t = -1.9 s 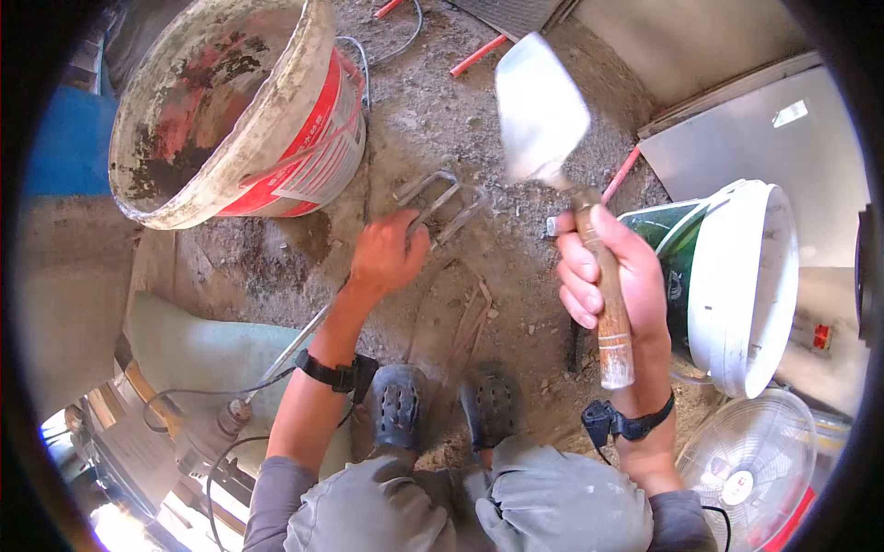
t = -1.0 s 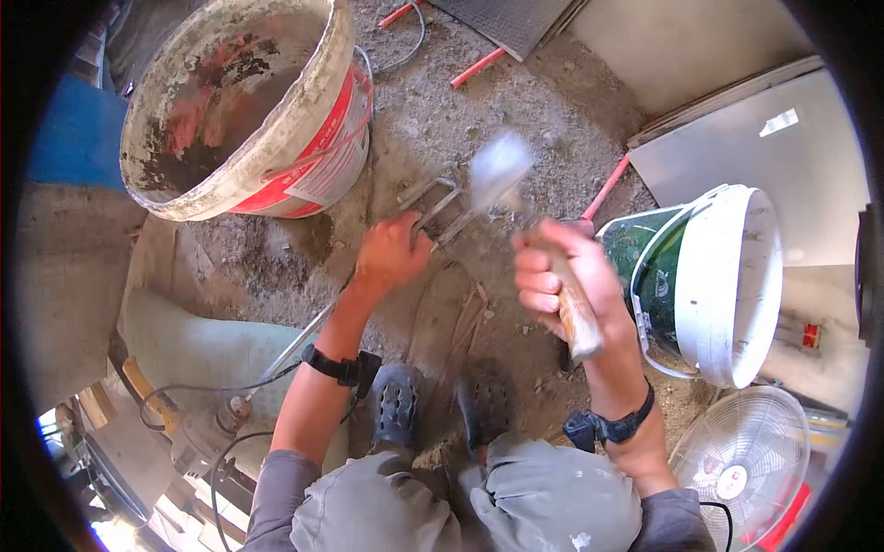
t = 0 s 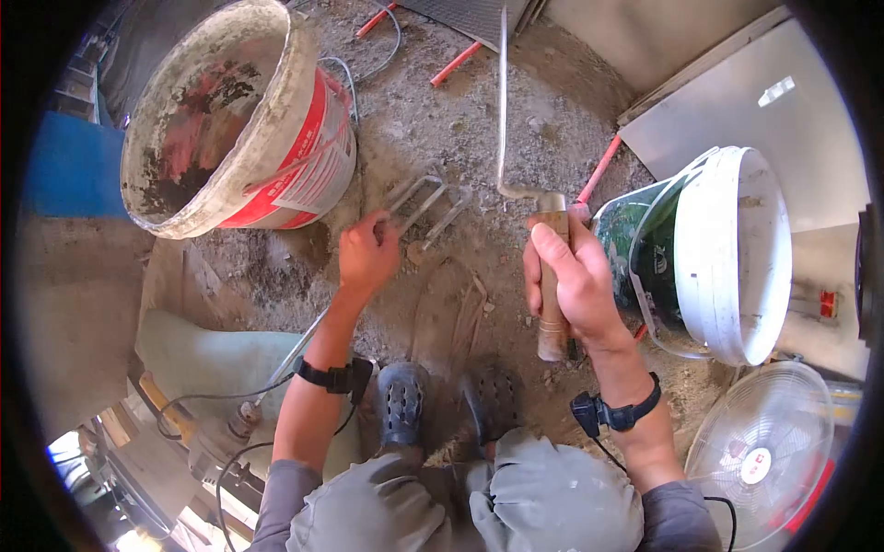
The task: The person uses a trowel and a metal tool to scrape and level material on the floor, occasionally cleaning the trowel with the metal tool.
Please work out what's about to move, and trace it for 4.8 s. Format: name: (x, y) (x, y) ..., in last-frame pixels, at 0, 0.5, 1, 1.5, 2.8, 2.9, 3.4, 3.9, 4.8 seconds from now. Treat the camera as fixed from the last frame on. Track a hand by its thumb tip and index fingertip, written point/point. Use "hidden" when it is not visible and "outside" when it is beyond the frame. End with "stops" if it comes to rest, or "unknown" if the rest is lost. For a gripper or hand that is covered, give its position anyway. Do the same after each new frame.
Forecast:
steel trowel with wooden handle: (508, 188) (450, 194) (405, 218) (399, 226) (408, 229) (411, 222) (442, 217) (346, 384) (413, 290)
left hand: (389, 227)/(386, 219) (382, 249)/(377, 247) (378, 248)/(376, 248) (376, 249)/(374, 250) (377, 249)/(376, 249) (377, 247)/(376, 247) (343, 288)/(340, 290) (275, 381)/(273, 374) (276, 375)/(273, 376)
right hand: (541, 227)/(528, 233) (470, 223)/(461, 246) (428, 244)/(428, 267) (409, 259)/(414, 262) (421, 260)/(417, 281) (429, 255)/(423, 276) (462, 253)/(473, 270) (393, 391)/(410, 368) (446, 309)/(476, 297)

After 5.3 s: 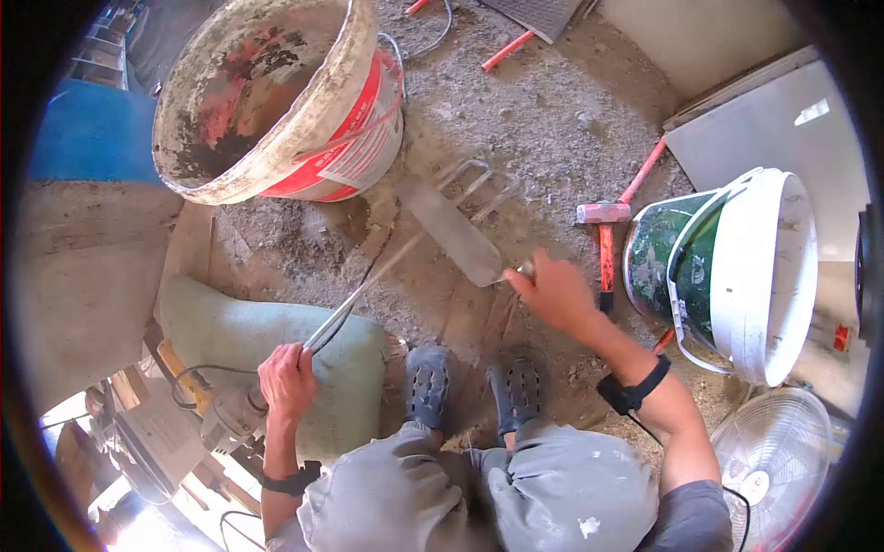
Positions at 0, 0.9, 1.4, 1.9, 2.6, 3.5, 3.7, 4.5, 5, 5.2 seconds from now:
steel trowel with wooden handle: (472, 255) (506, 247) (476, 285) (445, 246) (444, 271) (398, 349) (386, 347) (380, 338) (392, 344) (476, 243)
electric mixer with long metal paddle: (365, 287) (366, 283) (372, 278) (373, 276) (357, 294) (383, 272) (381, 263) (369, 262) (377, 253) (373, 254)
left hand: (307, 351)/(303, 351) (307, 352)/(302, 353) (307, 349)/(302, 350) (307, 351)/(304, 353) (307, 350)/(301, 353) (477, 213)/(471, 173) (462, 194)/(450, 159) (450, 176)/(435, 164) (452, 177)/(424, 164) (454, 157)/(427, 154)
right hand: (508, 275)/(535, 270) (533, 270)/(556, 268) (517, 308)/(541, 292) (493, 247)/(524, 239) (481, 285)/(512, 275) (440, 357)/(464, 339) (425, 357)/(447, 339) (423, 345)/(450, 331) (431, 350)/(455, 332) (498, 272)/(522, 272)

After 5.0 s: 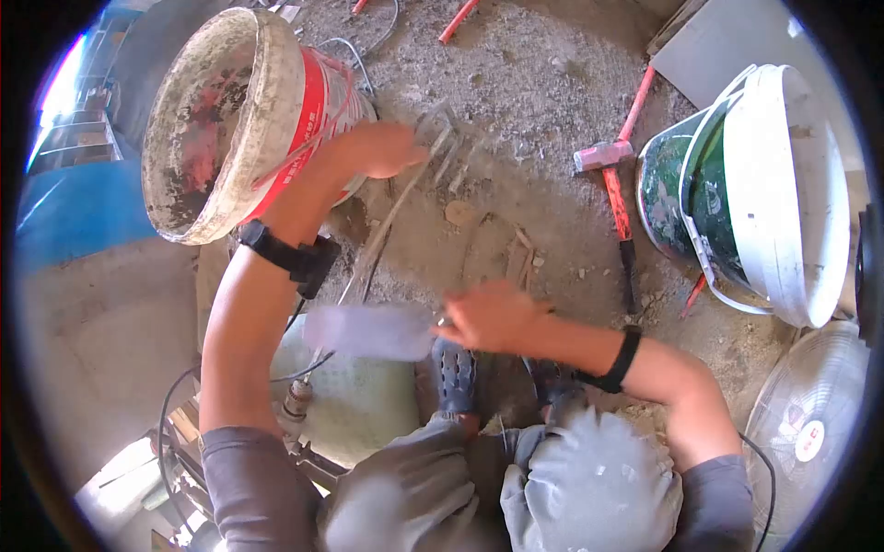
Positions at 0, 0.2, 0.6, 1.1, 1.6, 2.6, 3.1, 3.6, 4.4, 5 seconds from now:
steel trowel with wooden handle: (398, 334) (463, 216) (452, 227) (471, 261) (498, 286) (511, 286) (533, 252) (552, 204) (538, 152) (506, 98)
electric mixer with long metal paddle: (370, 248) (367, 250) (376, 239) (371, 243) (374, 243) (371, 245) (362, 261) (355, 274) stops
left hand: (424, 156)/(397, 151) (422, 136)/(399, 140) (428, 128)/(403, 131) (429, 128)/(396, 142) (410, 139)/(387, 168) (396, 164)/(393, 172) (398, 213)/(390, 214) stops
right hand: (436, 334)/(462, 311) (490, 242)/(521, 237) (494, 253)/(521, 239) (511, 283)/(537, 268) (537, 306)/(563, 294) (547, 311)/(570, 301) (567, 289)/(587, 284) (580, 293)/(581, 255) (663, 148)/(667, 134) (661, 16)/(649, 52)

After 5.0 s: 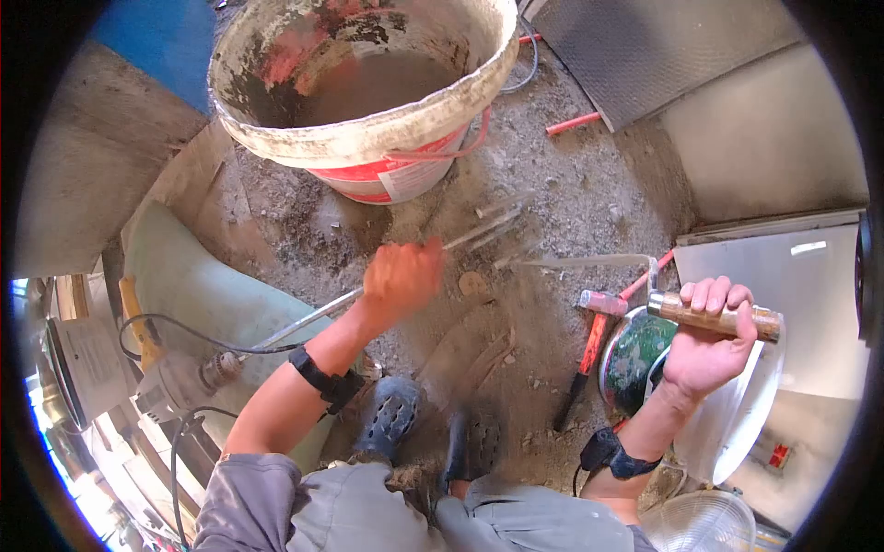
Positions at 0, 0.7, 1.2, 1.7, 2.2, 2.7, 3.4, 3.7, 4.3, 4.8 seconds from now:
steel trowel with wooden handle: (635, 262) (592, 229) (601, 219) (591, 219) (568, 292) (566, 287) (569, 288) (558, 276) (572, 276) (544, 264)
left hand: (440, 259)/(430, 255) (441, 259)/(432, 256) (437, 248)/(427, 245) stops
right hand: (754, 295)/(735, 306) (694, 255)/(680, 281) (702, 262)/(689, 283) (699, 260)/(682, 288) (673, 356)/(660, 369) (666, 366)/(647, 375) (663, 367)/(646, 379) (644, 339)/(632, 352) (685, 331)/(663, 353) (629, 325)/(614, 341)

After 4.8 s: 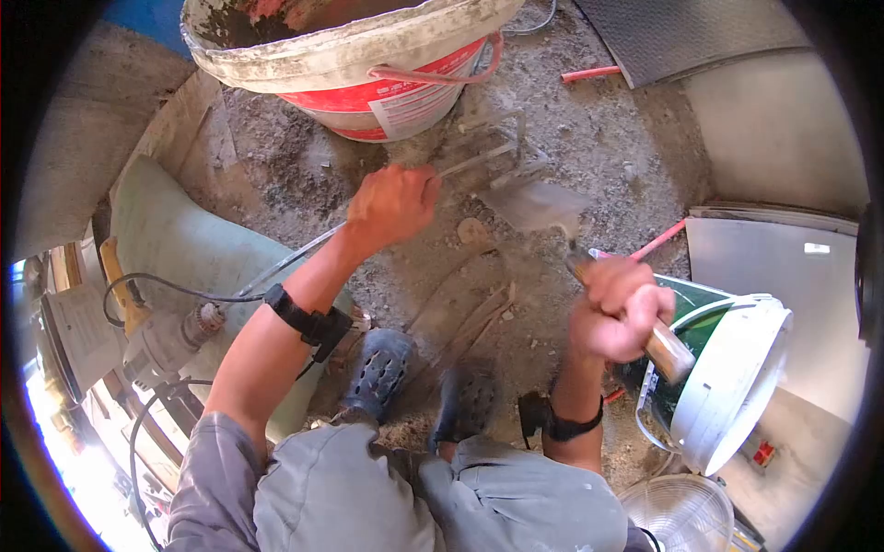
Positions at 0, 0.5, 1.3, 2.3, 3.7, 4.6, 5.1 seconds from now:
steel trowel with wooden handle: (557, 213) (591, 231) (667, 207) (628, 184) (452, 301) (495, 371) (467, 281)
electric mixer with long metal paddle: (344, 226) (348, 223) (346, 224) (342, 224) (306, 248) stops
left hand: (432, 185)/(422, 188) (434, 184)/(423, 186) (433, 185)/(422, 187) (438, 180)/(423, 185) (355, 318)/(343, 269) (472, 378)/(466, 358) (451, 366)/(459, 356)
right hand: (650, 295)/(630, 311) (694, 314)/(678, 331) (784, 359)/(747, 378) (728, 240)/(708, 248) (505, 391)/(536, 376) (485, 433)/(523, 393) (473, 357)/(464, 356)

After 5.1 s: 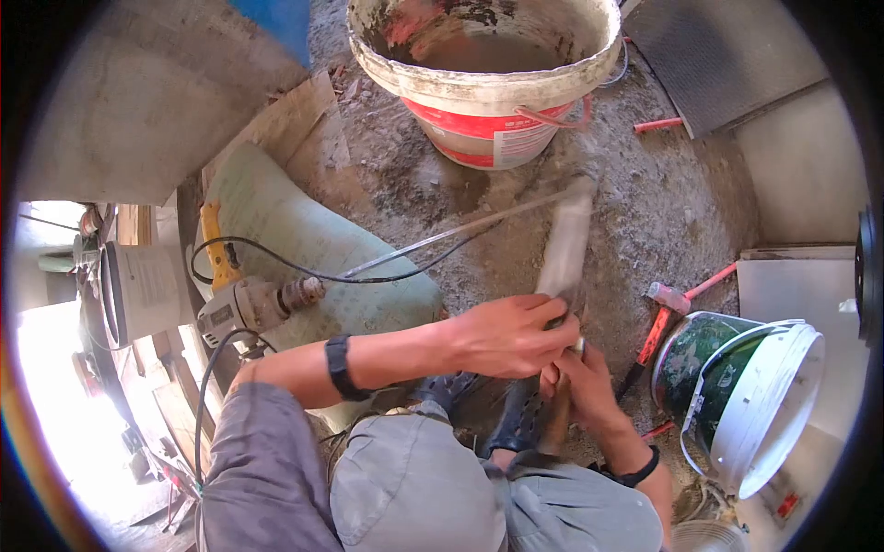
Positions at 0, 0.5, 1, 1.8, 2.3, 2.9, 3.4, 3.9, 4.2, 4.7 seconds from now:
steel trowel with wooden handle: (559, 283) (415, 296) (489, 250) (432, 294) (463, 279) (575, 303) (568, 333) (556, 341) (479, 298) (549, 254)
electric mixer with long metal paddle: (414, 247) (417, 245) (422, 245) (438, 238) (450, 229) (432, 233) (446, 234) (448, 232) (448, 228) (443, 234)
left hand: (541, 349)/(549, 341) (345, 282)/(342, 276) (350, 276)/(342, 278) (351, 277)/(342, 280) (352, 276)/(343, 278) (476, 226)/(460, 231) (524, 211)/(515, 212) (464, 234)/(455, 233) (394, 261)/(392, 255) (393, 260)/(389, 261)
right hand: (555, 350)/(545, 352) (447, 317)/(460, 311) (512, 275)/(521, 279) (471, 300)/(475, 299) (500, 296)/(504, 302) (600, 320)/(608, 333) (584, 354)/(590, 366) (570, 363)/(579, 374) (501, 321)/(511, 325) (560, 283)/(562, 289)

